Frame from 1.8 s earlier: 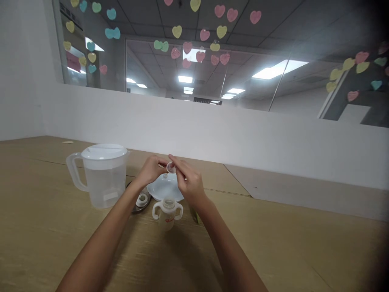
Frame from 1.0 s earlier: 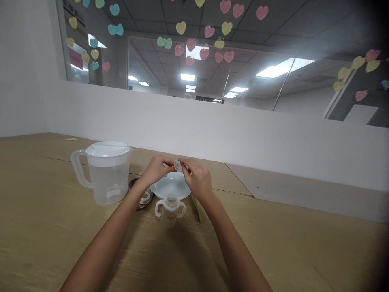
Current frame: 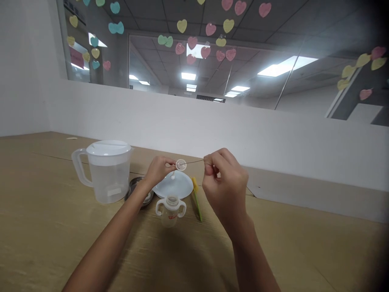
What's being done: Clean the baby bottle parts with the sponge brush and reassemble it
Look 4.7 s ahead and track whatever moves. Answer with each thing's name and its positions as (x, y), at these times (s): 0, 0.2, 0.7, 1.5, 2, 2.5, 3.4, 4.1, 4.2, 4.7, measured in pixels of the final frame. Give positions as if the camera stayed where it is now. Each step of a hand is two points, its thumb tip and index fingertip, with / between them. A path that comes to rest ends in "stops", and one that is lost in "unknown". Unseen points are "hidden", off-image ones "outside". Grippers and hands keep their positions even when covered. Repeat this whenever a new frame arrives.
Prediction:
clear bottle nipple with straw: (181, 165) (176, 170) (170, 188) (184, 169) (184, 170) (183, 172) (183, 172) (173, 191) (172, 191) (173, 175)
white bottle collar ring: (148, 198) (148, 198) (148, 198) (148, 198) (148, 198) (148, 198) (148, 198) (146, 196) (145, 196) (173, 178)
thin wire straw brush: (196, 161) (209, 157) (187, 171) hidden hidden hidden hidden (166, 185) (166, 185) hidden
left hand: (178, 166)/(178, 165) (173, 169)/(174, 168) (165, 185)/(167, 187) (182, 177)/(178, 180) (180, 178)/(178, 182) (178, 179)/(180, 181) (178, 181)/(179, 182) (145, 195)/(144, 192) (144, 195)/(145, 191) (164, 176)/(169, 176)
right hand: (218, 172)/(211, 179) (243, 169)/(236, 182) (199, 166)/(193, 167) (175, 165)/(177, 163) (178, 170)/(179, 171) (175, 172)/(178, 173) (176, 174)/(178, 173) (165, 199)/(171, 189) (165, 198)/(171, 187) (166, 183)/(170, 165)

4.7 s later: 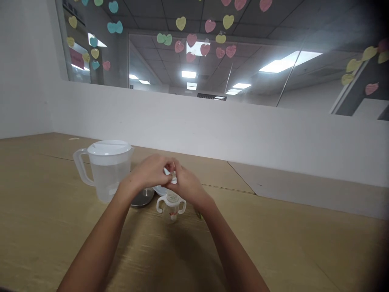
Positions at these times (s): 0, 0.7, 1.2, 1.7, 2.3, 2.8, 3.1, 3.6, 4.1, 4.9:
clear bottle nipple with straw: (173, 174) (183, 164) (185, 165) (188, 166) (170, 190) (172, 190) (172, 190) (172, 191) (170, 189) hidden
white bottle collar ring: (172, 177) (183, 166) (187, 165) (189, 166) (171, 196) stops
left hand: (164, 175)/(169, 175) (186, 168)/(187, 166) (181, 161)/(178, 162) (187, 167)/(188, 164) (173, 204)/(168, 191) (172, 206)/(169, 187) (173, 206)/(170, 191) stops
right hand: (166, 182)/(170, 164) (183, 167)/(182, 149) (180, 165)/(181, 146) (186, 167)/(184, 158) (160, 183)/(169, 186) (176, 191)/(170, 190) (179, 188)/(169, 186) (167, 180)/(176, 187) (168, 181)/(171, 180) (169, 191)/(174, 184)

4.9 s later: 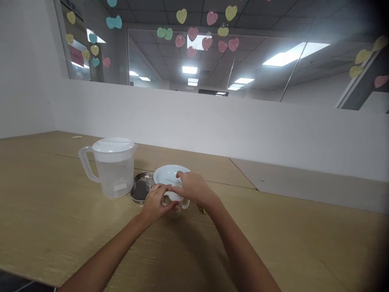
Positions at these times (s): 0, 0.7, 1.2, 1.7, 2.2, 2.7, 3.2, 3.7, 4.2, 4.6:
clear dome bottle cap: (150, 179) (150, 179) (150, 183) (150, 183) (149, 170) (178, 177) (176, 187) stops
left hand: (176, 202)/(173, 189) (177, 201)/(168, 182) (157, 186)/(150, 172) (151, 185)/(152, 178) (149, 178)/(142, 169) (175, 202)/(169, 177) (179, 205)/(173, 178) (179, 205)/(174, 183) (180, 204)/(174, 189) (180, 204)/(174, 191)
right hand: (173, 187)/(177, 180) (169, 189)/(174, 180) (169, 192)/(175, 180) (169, 193)/(174, 182) (164, 192)/(168, 170) (174, 186)/(176, 173) (176, 200)/(174, 182) stops

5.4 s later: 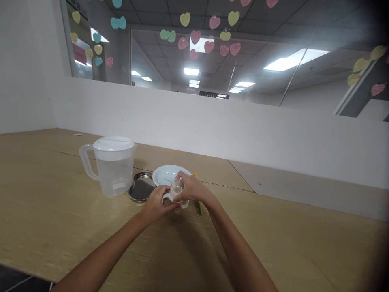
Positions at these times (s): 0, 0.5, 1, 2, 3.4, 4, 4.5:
clear bottle nipple with straw: hidden hidden hidden (174, 189) (176, 187) (175, 187) (178, 178)
white bottle collar ring: (174, 195) (176, 194) (176, 194) (174, 193) (174, 192) (175, 192) (176, 182)
clear dome bottle cap: (177, 187) (178, 187) (178, 187) (188, 176) hidden hidden hidden
left hand: (178, 203)/(173, 191) (178, 203)/(174, 190) (177, 204)/(174, 189) (174, 204)/(171, 186) (175, 204)/(168, 179) (174, 204)/(169, 183) (174, 203)/(170, 186)
right hand: (175, 203)/(176, 183) (175, 203)/(177, 184) (173, 197)/(175, 184) (184, 181)/(186, 171) (176, 193)/(171, 178) (179, 184)/(171, 183) (183, 175)/(177, 174)

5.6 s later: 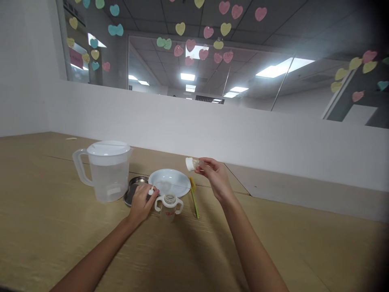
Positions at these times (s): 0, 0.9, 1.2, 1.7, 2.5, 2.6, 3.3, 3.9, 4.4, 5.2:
translucent plastic pitcher with lid: (109, 171) (109, 171) (109, 171) (109, 171) (109, 171) (109, 171) (109, 171) (109, 171) (110, 171) (133, 175)
clear bottle nipple with straw: (196, 165) (189, 169) (186, 170) (177, 178) (166, 190) (166, 189) (172, 189) hidden hidden hidden
white bottle collar ring: (190, 164) (182, 169) (180, 171) (174, 180) (162, 192) (162, 192) (158, 188) (167, 190) stops
left hand: (157, 191)/(157, 194) (158, 190)/(154, 187) (157, 190)/(158, 184) (154, 189)/(154, 178) (161, 198)/(163, 183) (161, 197)/(161, 182) (158, 190)/(158, 183) (112, 177)/(99, 170) (91, 179)/(96, 180) (109, 168)/(107, 164)
right hand: (198, 162)/(198, 160) (191, 165)/(191, 164) (188, 167)/(189, 165) (179, 177)/(178, 174) (168, 190)/(164, 188) (169, 187)/(165, 186) (180, 190)/(175, 190) (176, 181)/(174, 184) (181, 172)/(177, 176) (190, 164)/(183, 168)

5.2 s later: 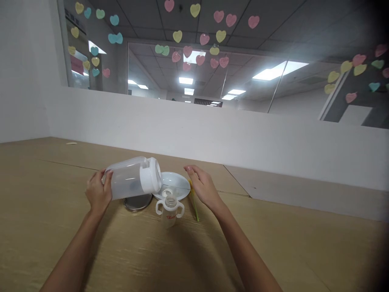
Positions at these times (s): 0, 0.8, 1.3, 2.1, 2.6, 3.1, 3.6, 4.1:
translucent plastic pitcher with lid: (132, 178) (132, 179) (133, 179) (122, 173) (116, 175) (111, 176) stops
yellow sponge brush with green handle: (194, 202) (194, 202) (194, 202) (194, 202) (194, 202) (193, 198) (209, 195) (204, 191)
left hand: (110, 172)/(108, 169) (113, 174)/(113, 166) (113, 175)/(114, 166) (95, 178)/(97, 177) unknown
right hand: (189, 167)/(182, 171) (186, 168)/(182, 176) (184, 169)/(181, 179) (186, 169)/(181, 179) (193, 173)/(196, 186) (192, 211)/(196, 216) (201, 204)/(197, 208) (200, 203)/(195, 207)

